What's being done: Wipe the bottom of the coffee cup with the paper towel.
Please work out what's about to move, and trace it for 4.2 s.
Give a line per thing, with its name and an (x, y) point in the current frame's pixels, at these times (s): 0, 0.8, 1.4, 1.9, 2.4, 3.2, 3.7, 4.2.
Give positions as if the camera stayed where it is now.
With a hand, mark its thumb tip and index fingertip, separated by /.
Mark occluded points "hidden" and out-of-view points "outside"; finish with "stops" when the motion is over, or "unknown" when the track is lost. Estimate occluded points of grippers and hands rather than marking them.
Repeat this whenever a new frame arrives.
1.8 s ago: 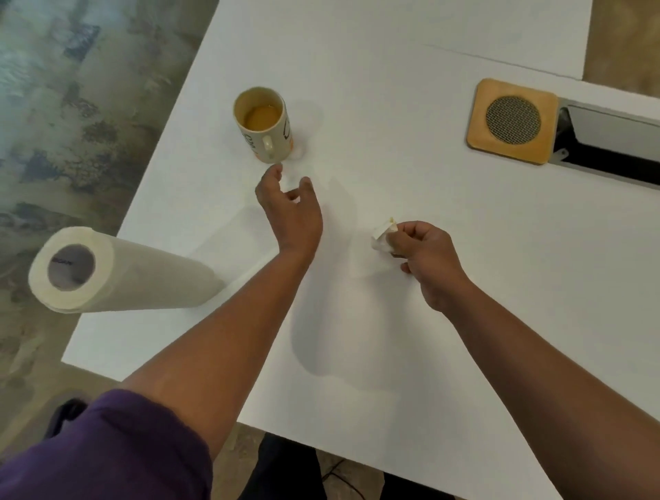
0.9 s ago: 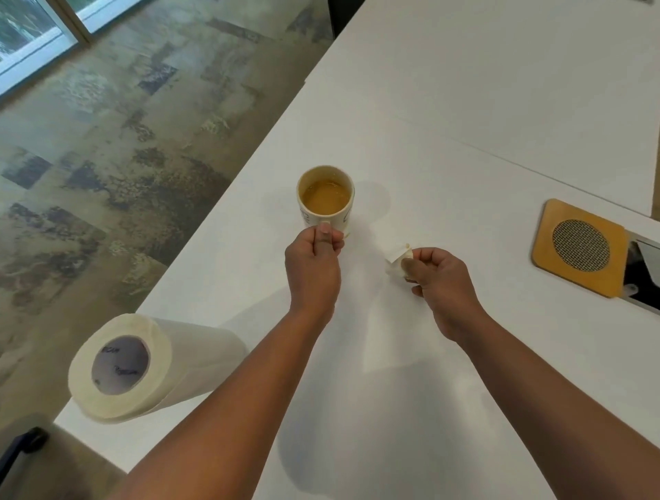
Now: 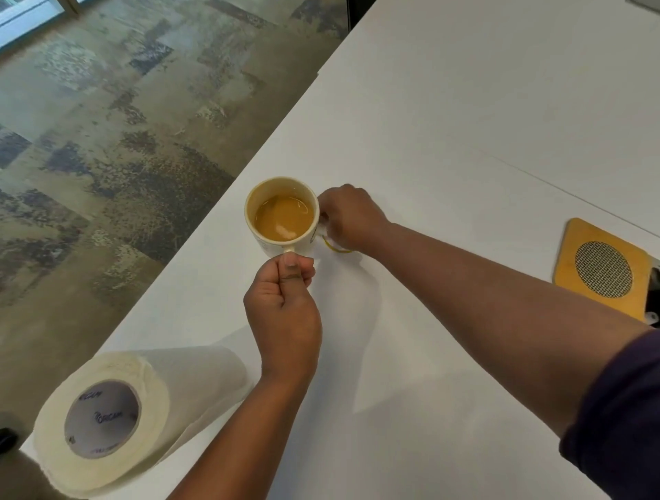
cream coffee mug: (283, 216) (299, 226) (302, 230) (298, 227) (295, 228) (290, 235) (288, 228) (318, 217)
crumpled paper towel piece: (380, 221) (389, 226) (375, 228) (366, 230) (345, 266) (336, 181) (345, 222) (349, 234)
left hand: (283, 258)/(310, 257) (295, 265)/(320, 266) (298, 270)/(324, 271) (294, 267)/(319, 265) (293, 268)/(319, 267) (287, 278)/(311, 277) (284, 271)/(311, 273) (296, 252)/(330, 265)
right hand: (326, 219)/(326, 228) (392, 223)/(388, 213) (387, 234)/(386, 238) (374, 234)/(371, 236) (356, 266)/(342, 260) (342, 179)/(331, 172) (355, 224)/(339, 214) (349, 236)/(347, 221)

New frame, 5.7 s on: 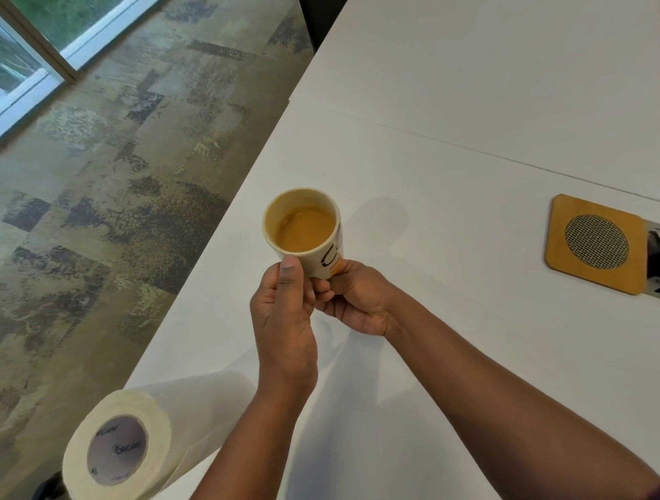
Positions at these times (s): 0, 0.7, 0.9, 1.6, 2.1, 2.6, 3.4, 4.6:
cream coffee mug: (304, 233) (316, 239) (310, 233) (303, 225) (326, 241) (309, 232) (321, 250) (320, 237)
crumpled paper towel piece: hidden hidden hidden hidden hidden (353, 249) hidden (401, 309)
left hand: (289, 260)/(312, 286) (296, 270)/(325, 286) (293, 262)/(322, 275) (294, 256)/(319, 279) (308, 272)/(335, 295) (292, 262)/(318, 281) (299, 283)/(325, 308) (309, 260)/(330, 278)
right hand: (313, 291)/(300, 275) (328, 249)/(315, 238) (344, 246)/(333, 230) (326, 281)/(317, 269) (328, 253)/(314, 256) (355, 256)/(347, 242) (335, 248)/(323, 240) (410, 316)/(409, 306)

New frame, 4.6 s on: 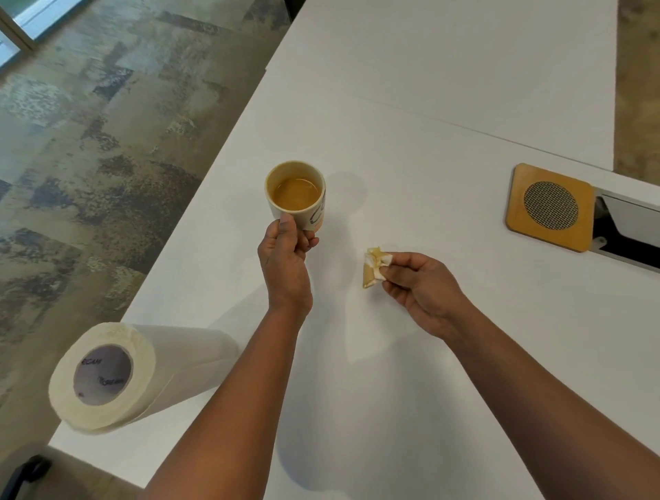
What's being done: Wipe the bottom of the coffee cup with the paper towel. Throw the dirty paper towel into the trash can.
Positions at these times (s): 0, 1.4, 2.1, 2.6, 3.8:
crumpled paper towel piece: (374, 265) (368, 272) (249, 429) outside hidden
left hand: (286, 217)/(306, 232) (288, 238)/(275, 235) (252, 440)/(236, 431) outside (280, 388)/(284, 366)
right hand: (383, 272)/(381, 261) (376, 281)/(377, 268) (295, 428)/(276, 420) (244, 454)/(213, 456) (312, 392)/(284, 378)

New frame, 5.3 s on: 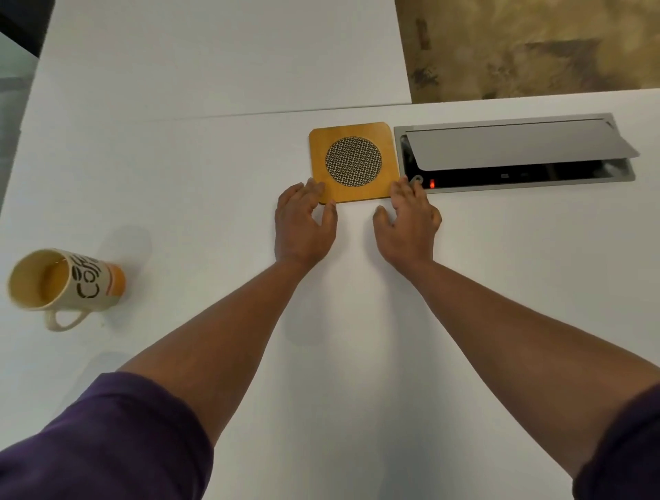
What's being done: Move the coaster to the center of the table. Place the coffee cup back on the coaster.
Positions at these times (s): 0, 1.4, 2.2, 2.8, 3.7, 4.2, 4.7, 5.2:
cream coffee mug: (67, 285) (67, 285) (67, 285) (67, 285) (67, 285) (67, 285) (65, 280) (102, 284)
square wooden coaster with mesh center: (354, 162) (305, 362) (312, 359) (313, 356) (312, 364) stops
left hand: (329, 206)/(320, 188) (271, 417)/(258, 378) (276, 416)/(267, 381) (274, 415)/(268, 380) (183, 371)/(171, 362) (46, 330)/(52, 324) (46, 326)/(47, 314) (90, 334)/(79, 319)
right hand: (382, 209)/(393, 186) (348, 415)/(354, 379) (356, 412)/(358, 393) (353, 413)/(356, 394) (270, 375)/(260, 356) (71, 309)/(84, 243) (51, 325)/(36, 226) (82, 333)/(91, 225)

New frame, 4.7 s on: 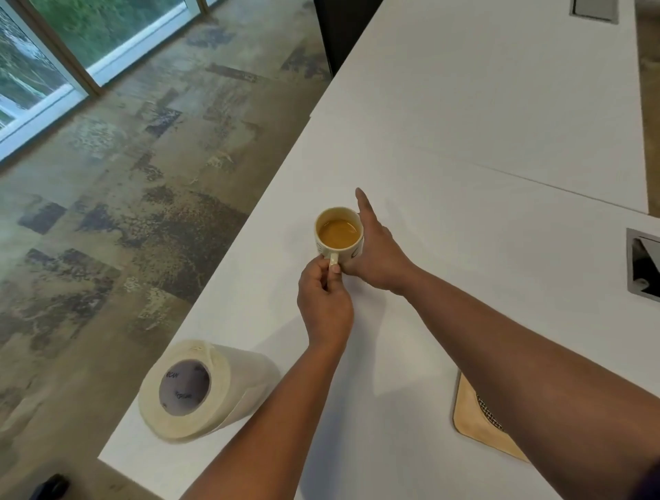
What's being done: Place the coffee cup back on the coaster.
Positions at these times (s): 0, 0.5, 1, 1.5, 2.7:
cream coffee mug: (339, 235) (384, 251) (513, 340) (537, 388) (538, 397)
left hand: (331, 263)/(336, 256) (381, 286)/(382, 271) (516, 394)/(531, 395) (540, 444)/(544, 439) (538, 454)/(540, 449)
right hand: (331, 265)/(359, 191) (376, 283)/(422, 208) (518, 390)/(571, 305) (544, 438)/(600, 354) (542, 447)/(602, 364)

